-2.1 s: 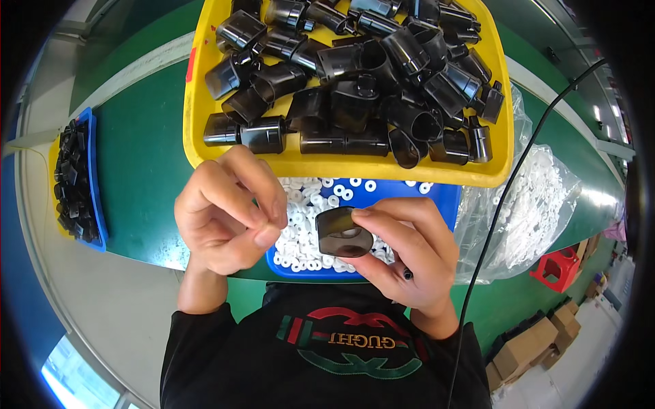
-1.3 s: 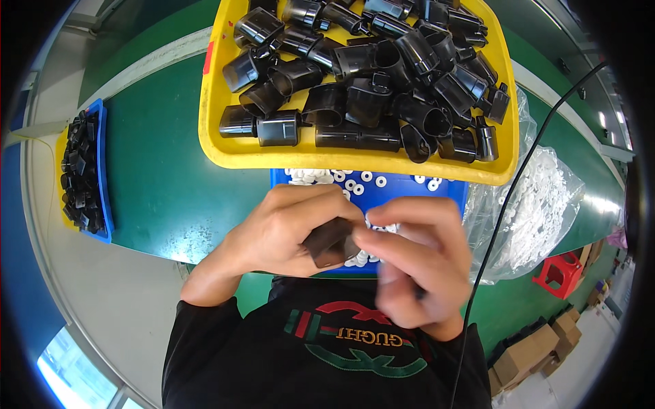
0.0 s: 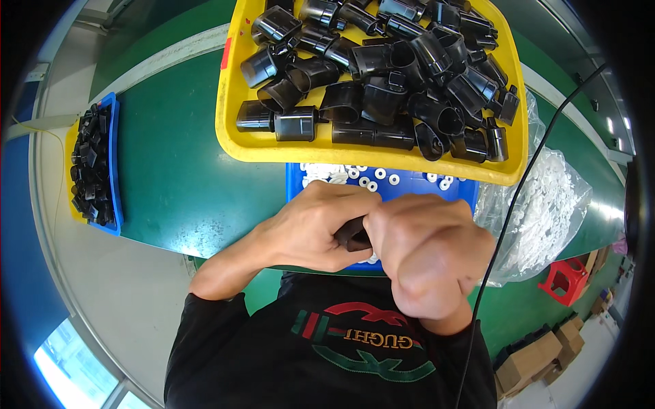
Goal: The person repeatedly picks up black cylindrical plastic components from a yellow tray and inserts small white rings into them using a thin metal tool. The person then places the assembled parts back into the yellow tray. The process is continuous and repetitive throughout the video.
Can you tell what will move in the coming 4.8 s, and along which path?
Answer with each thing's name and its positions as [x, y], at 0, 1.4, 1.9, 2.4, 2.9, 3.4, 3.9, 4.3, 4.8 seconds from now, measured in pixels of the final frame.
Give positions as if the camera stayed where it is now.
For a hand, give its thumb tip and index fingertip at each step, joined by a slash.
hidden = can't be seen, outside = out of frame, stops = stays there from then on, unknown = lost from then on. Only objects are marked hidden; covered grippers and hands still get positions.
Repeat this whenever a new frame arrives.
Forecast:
black plastic component: [353, 234] [468, 216] [433, 228] [407, 228] [402, 230] [390, 212] outside outside outside
thin dark metal rod tool: hidden hidden [484, 257] [433, 232] [460, 226] [486, 220] [440, 212] stops
left hand: [367, 251]/[376, 224] [355, 226]/[351, 186] [385, 244]/[388, 212] [386, 257]/[387, 216] [400, 262]/[394, 217] [369, 224]/[364, 182] outside outside [284, 51]/[278, 16]
right hand: [373, 276]/[412, 289] [390, 230]/[394, 228] [541, 321]/[538, 319] [431, 293]/[469, 305] [415, 306]/[445, 304] [457, 319]/[471, 309] [372, 201]/[374, 184] [372, 194]/[375, 185] [372, 194]/[377, 188]

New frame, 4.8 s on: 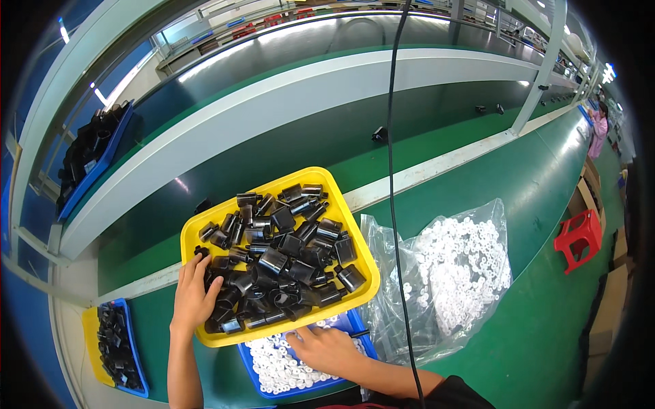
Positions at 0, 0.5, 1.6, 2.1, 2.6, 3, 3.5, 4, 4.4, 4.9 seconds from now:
black plastic component: hidden [206, 267] [264, 352] [269, 358] [277, 364] [281, 365] [279, 367] [264, 362] [242, 358] [174, 228]
thin dark metal rod tool: [356, 334] [365, 331] hidden hidden [305, 365] [279, 362] [275, 363] [285, 365] [319, 347] [348, 329]
left hand: [217, 279]/[207, 257] [217, 274]/[205, 254] [295, 375]/[279, 325] [297, 382]/[288, 324] [310, 371]/[302, 362] [315, 370]/[305, 359] [315, 372]/[304, 359] [300, 364]/[286, 358] [274, 354]/[262, 353] [181, 228]/[174, 221]
right hand: [302, 344]/[303, 339] [310, 347]/[310, 344] [294, 373]/[290, 350] [302, 381]/[296, 355] [325, 391]/[341, 392] [289, 394]/[298, 390] [286, 394]/[293, 389] [303, 378]/[315, 381] [316, 363]/[305, 357] [306, 350]/[300, 342]

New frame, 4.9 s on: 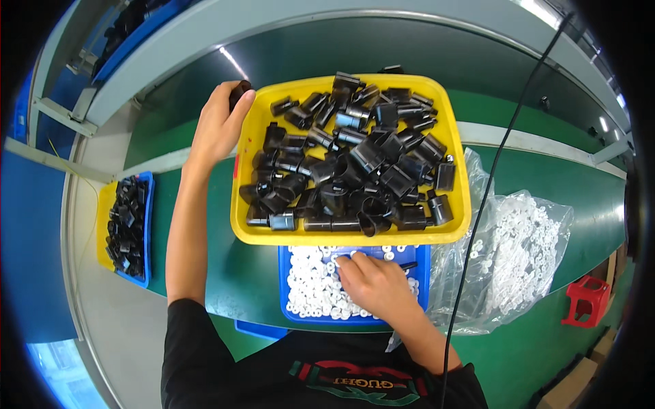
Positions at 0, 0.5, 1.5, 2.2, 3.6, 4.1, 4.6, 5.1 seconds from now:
black plastic component: [239, 94] [265, 81] [455, 76] stops
black plastic component: hidden hidden [295, 194] [351, 282] [337, 296] [337, 287] stops
thin dark metal rod tool: [406, 266] [400, 268] [394, 269] [393, 258] [383, 259] [362, 291] [334, 281] [330, 280]
left hand: [250, 94]/[240, 88] [271, 78]/[261, 77] [297, 215]/[298, 181] [331, 290]/[339, 268] [340, 308]/[357, 271] [340, 302]/[349, 283] [344, 305]/[349, 283] [347, 303]/[346, 283]
right hand: [351, 275]/[350, 264] [345, 275]/[347, 272] [335, 290]/[331, 283] [353, 301]/[364, 284] [335, 304]/[338, 278] [409, 329]/[424, 334] [353, 312]/[355, 325] [338, 311]/[357, 320]

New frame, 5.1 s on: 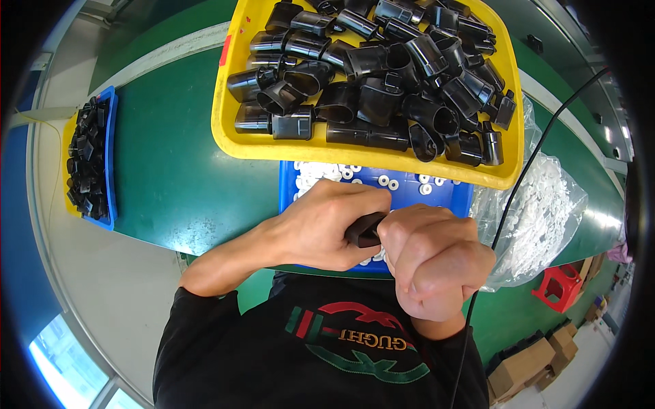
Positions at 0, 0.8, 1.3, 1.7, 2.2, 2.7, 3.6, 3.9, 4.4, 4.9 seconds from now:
black plastic component: [365, 230] [365, 229] [362, 234] [360, 237] [357, 242] [320, 200] outside outside outside outside
thin dark metal rod tool: [387, 228] [380, 229] [381, 234] [381, 238] [425, 235] [461, 232] [431, 199] [429, 200] [415, 194] [427, 193]
left hand: [373, 246]/[375, 219] [366, 248]/[381, 227] [372, 245]/[374, 222] [365, 255]/[377, 231] [365, 253]/[374, 231] [318, 217]/[336, 199] outside outside outside [429, 21]/outside
right hand: [406, 282]/[418, 289] [400, 309]/[426, 303] [387, 292]/[421, 293] [416, 327]/[440, 318] [387, 312]/[408, 305] [553, 261]/[535, 293] [373, 200]/[378, 188] [375, 198]/[375, 176] [361, 193]/[366, 183] [358, 204]/[370, 189]

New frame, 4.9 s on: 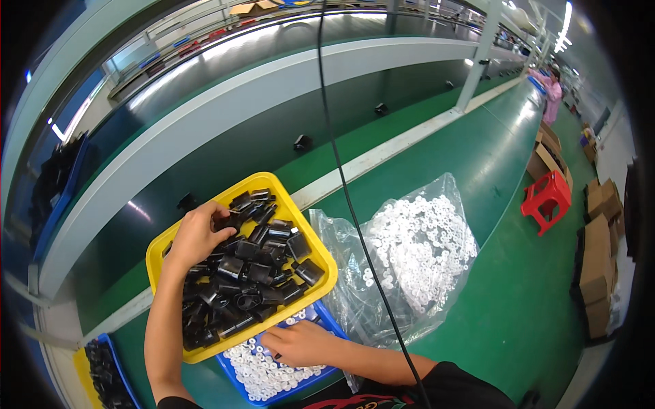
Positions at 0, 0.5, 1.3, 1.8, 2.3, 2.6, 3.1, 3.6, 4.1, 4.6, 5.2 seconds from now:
black plastic component: [225, 220] [217, 371] [242, 362] [244, 366] [246, 375] [250, 369] [254, 370] [256, 370] [248, 364] [253, 366] [250, 370]
thin dark metal rod tool: [315, 321] [292, 362] [296, 358] [284, 375] [281, 366] [253, 364] [235, 365] [231, 364] [226, 362] hidden hidden
small white ring: hidden hidden [277, 363] [250, 362] hidden hidden hidden hidden hidden hidden hidden
left hand: [231, 233]/[224, 215] [239, 382]/[231, 357] [263, 373]/[258, 347] [276, 375]/[247, 351] [279, 374]/[266, 361] [279, 368]/[268, 359] [285, 369]/[269, 358] [286, 367]/[267, 358] [279, 365]/[265, 352] [284, 367]/[268, 354] [281, 370]/[263, 358]
right hand: [278, 356]/[274, 345] [278, 357]/[276, 356] [278, 374]/[265, 357] [266, 382]/[249, 359] [266, 374]/[252, 363] [268, 386]/[293, 386] [242, 389]/[271, 385] [249, 383]/[276, 381] [257, 349]/[248, 376] [240, 365]/[268, 377] [242, 375]/[266, 381]

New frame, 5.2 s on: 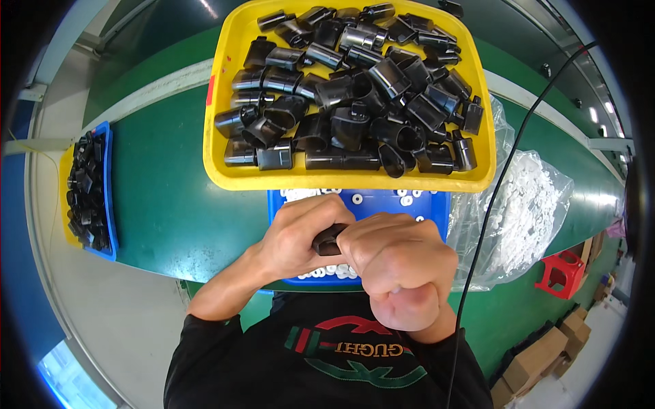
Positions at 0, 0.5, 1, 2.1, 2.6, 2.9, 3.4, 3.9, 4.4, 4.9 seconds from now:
black plastic component: [330, 240] [336, 241] [339, 237] [273, 22] outside outside outside outside outside hidden
black plastic component: [390, 79] [390, 79] [390, 79] [390, 79] [390, 79] [390, 79] [393, 67] [397, 55] [365, 186] [371, 256]
thin dark metal rod tool: hidden hidden hidden [441, 221] [428, 213] [424, 209] [427, 213] [442, 215] [441, 216] [442, 288]
left hand: [355, 252]/[348, 227] [356, 252]/[359, 226] [359, 245]/[355, 219] [284, 34]/[269, 17] outside outside [386, 80]/[395, 48] [379, 72]/[387, 49] [358, 212]/[360, 156] [355, 282]/[376, 204]
right hand: [422, 296]/[383, 288] [408, 283]/[401, 295] [411, 264]/[389, 273] [373, 220]/[364, 201] [365, 225]/[367, 222] [361, 219]/[364, 217] [365, 221]/[367, 216] [374, 221]/[380, 224] [371, 247]/[375, 242] [372, 296]/[400, 256]

